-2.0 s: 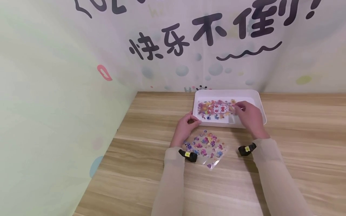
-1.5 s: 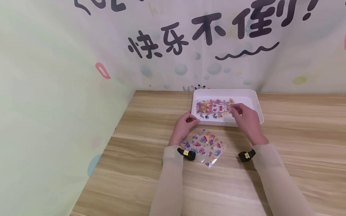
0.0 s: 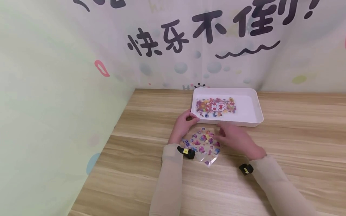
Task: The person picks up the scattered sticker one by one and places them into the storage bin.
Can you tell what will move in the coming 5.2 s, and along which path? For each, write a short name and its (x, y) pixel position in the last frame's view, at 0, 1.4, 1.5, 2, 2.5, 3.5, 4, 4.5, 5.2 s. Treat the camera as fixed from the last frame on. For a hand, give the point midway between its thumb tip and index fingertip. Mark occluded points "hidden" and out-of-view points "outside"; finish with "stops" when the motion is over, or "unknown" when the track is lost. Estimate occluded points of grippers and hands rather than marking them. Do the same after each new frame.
clear sticker sheet with pink, blue and purple stickers: (207, 146) (210, 147) (210, 147) (211, 147) (211, 144) (215, 144) (220, 138) (226, 123) (231, 111)
right hand: (214, 133) (216, 141) (216, 141) (217, 141) (217, 138) (222, 132) (229, 125) (238, 117) (247, 109)

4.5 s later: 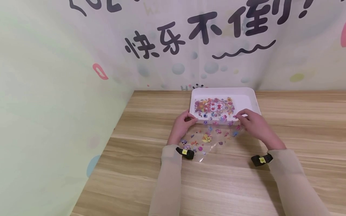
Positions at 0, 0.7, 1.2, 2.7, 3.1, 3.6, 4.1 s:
clear sticker sheet with pink, blue and purple stickers: (224, 123) (228, 111) (226, 106) (210, 99) (209, 102) (209, 104) (208, 107)
right hand: (236, 116) (244, 109) (241, 104) (222, 98) (221, 101) (220, 103) (219, 106)

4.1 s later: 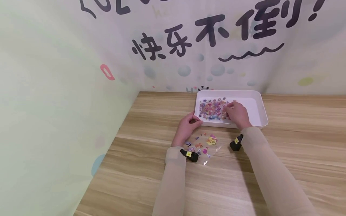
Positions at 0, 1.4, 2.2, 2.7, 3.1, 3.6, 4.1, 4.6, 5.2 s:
right hand: (225, 108) (225, 109) (225, 106) (222, 104) (222, 107) (225, 111) (225, 117) (220, 124) (214, 132)

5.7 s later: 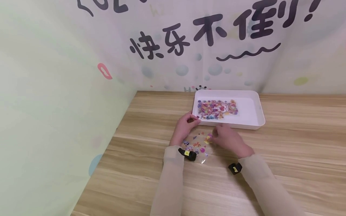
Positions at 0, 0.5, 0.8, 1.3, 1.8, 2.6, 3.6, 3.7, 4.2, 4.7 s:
clear sticker sheet with a yellow pony: (200, 145) (199, 145) (199, 146) (199, 145) (199, 145) (202, 145) (214, 139) (216, 137) (219, 131) (221, 119)
right hand: (211, 137) (209, 141) (209, 142) (208, 141) (207, 139) (213, 134) (226, 126) (227, 124) (233, 117) (240, 111)

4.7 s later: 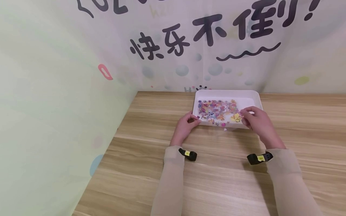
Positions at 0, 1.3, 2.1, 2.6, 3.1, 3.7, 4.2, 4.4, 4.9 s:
clear sticker sheet with a yellow pony: (222, 119) (221, 108) (218, 105) (217, 106) (214, 109) stops
right hand: (241, 111) (238, 106) (232, 103) (229, 105) (226, 108) (225, 111) stops

